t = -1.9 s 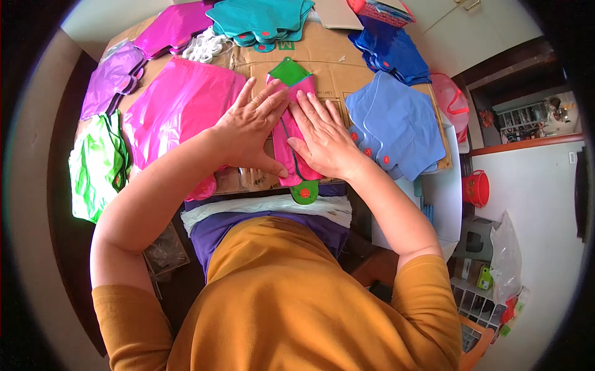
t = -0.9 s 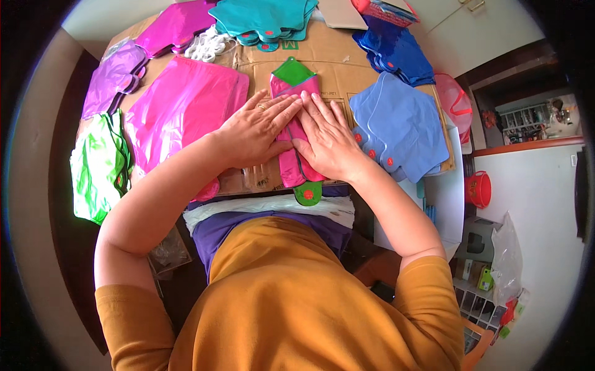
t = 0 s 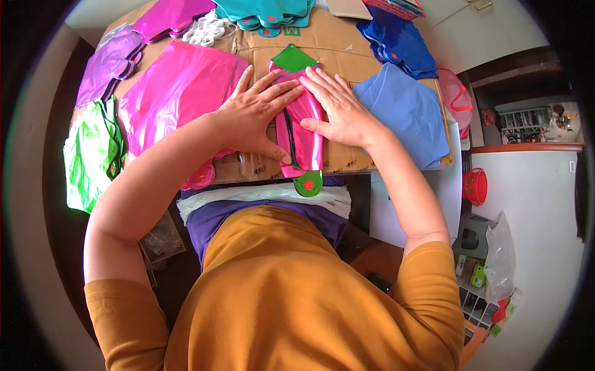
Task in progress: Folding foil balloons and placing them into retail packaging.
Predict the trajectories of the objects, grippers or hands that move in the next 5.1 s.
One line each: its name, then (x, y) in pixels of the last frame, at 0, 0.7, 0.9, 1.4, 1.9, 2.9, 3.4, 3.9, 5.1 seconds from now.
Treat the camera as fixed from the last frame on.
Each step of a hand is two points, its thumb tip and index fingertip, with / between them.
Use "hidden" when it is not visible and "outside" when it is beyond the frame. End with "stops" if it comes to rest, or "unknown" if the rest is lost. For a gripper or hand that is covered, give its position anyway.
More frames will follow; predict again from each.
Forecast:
pink and green foil balloon bundle: (298, 121) (297, 121) (298, 120) (298, 120) (297, 119) (306, 116) (318, 120) (317, 131) (311, 148)
right hand: (303, 123)/(306, 76) (289, 146)/(302, 102) (289, 146)/(302, 102) (300, 126)/(311, 89) (293, 162)/(300, 116) (311, 107)/(308, 106) (325, 130)/(317, 124) (336, 144)/(323, 143) (328, 201)/(344, 135)

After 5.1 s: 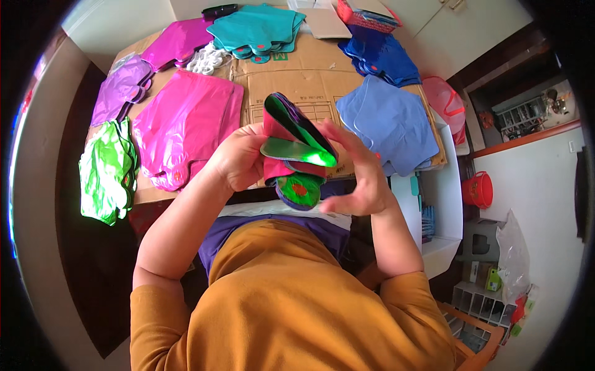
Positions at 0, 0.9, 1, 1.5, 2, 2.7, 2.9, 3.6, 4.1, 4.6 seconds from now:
pink and green foil balloon bundle: (296, 151) (297, 158) (296, 161) (298, 176) (298, 180) (303, 145) (303, 146) (306, 140) (357, 84) (383, 105)
left hand: (276, 125)/(294, 126) (287, 150)/(293, 146) (284, 151)/(291, 150) (276, 150)/(292, 150) (272, 152)/(285, 152) (282, 153)/(288, 151) (277, 150)/(287, 146) (279, 145)/(287, 135) (296, 44)/(292, 44) (316, 34)/(314, 33)
right hand: (313, 194)/(319, 133) (317, 146)/(318, 165) (315, 152)/(318, 169) (322, 157)/(308, 155) (316, 173)/(310, 143) (315, 167)/(306, 163) (310, 168)/(301, 169) (305, 151)/(299, 143) (358, 94)/(355, 86) (383, 115)/(381, 104)

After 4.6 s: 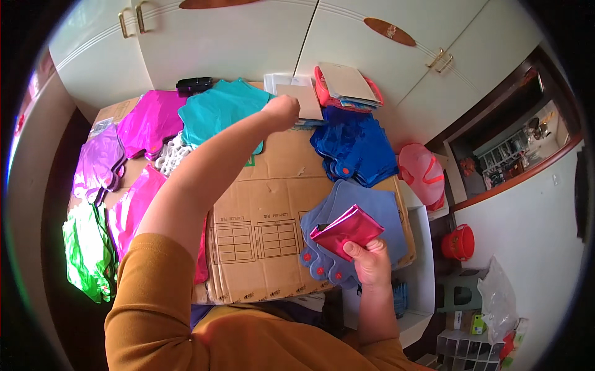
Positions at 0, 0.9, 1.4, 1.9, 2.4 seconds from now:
pink and green foil balloon bundle: (347, 232) (335, 224) (261, 293) (259, 292) (248, 294)
cardboard packaging card with blue barcode flap: (302, 102) (272, 243) (254, 278) (259, 279) (261, 278)
left hand: (291, 121)/(289, 119) (247, 267)/(255, 260) (244, 314)/(247, 305) (250, 303)/(253, 303) (251, 297)/(256, 296)
right hand: (345, 244)/(345, 231) (338, 238)/(334, 224) (263, 302)/(263, 300) (260, 309)/(262, 306) (245, 315)/(231, 276)

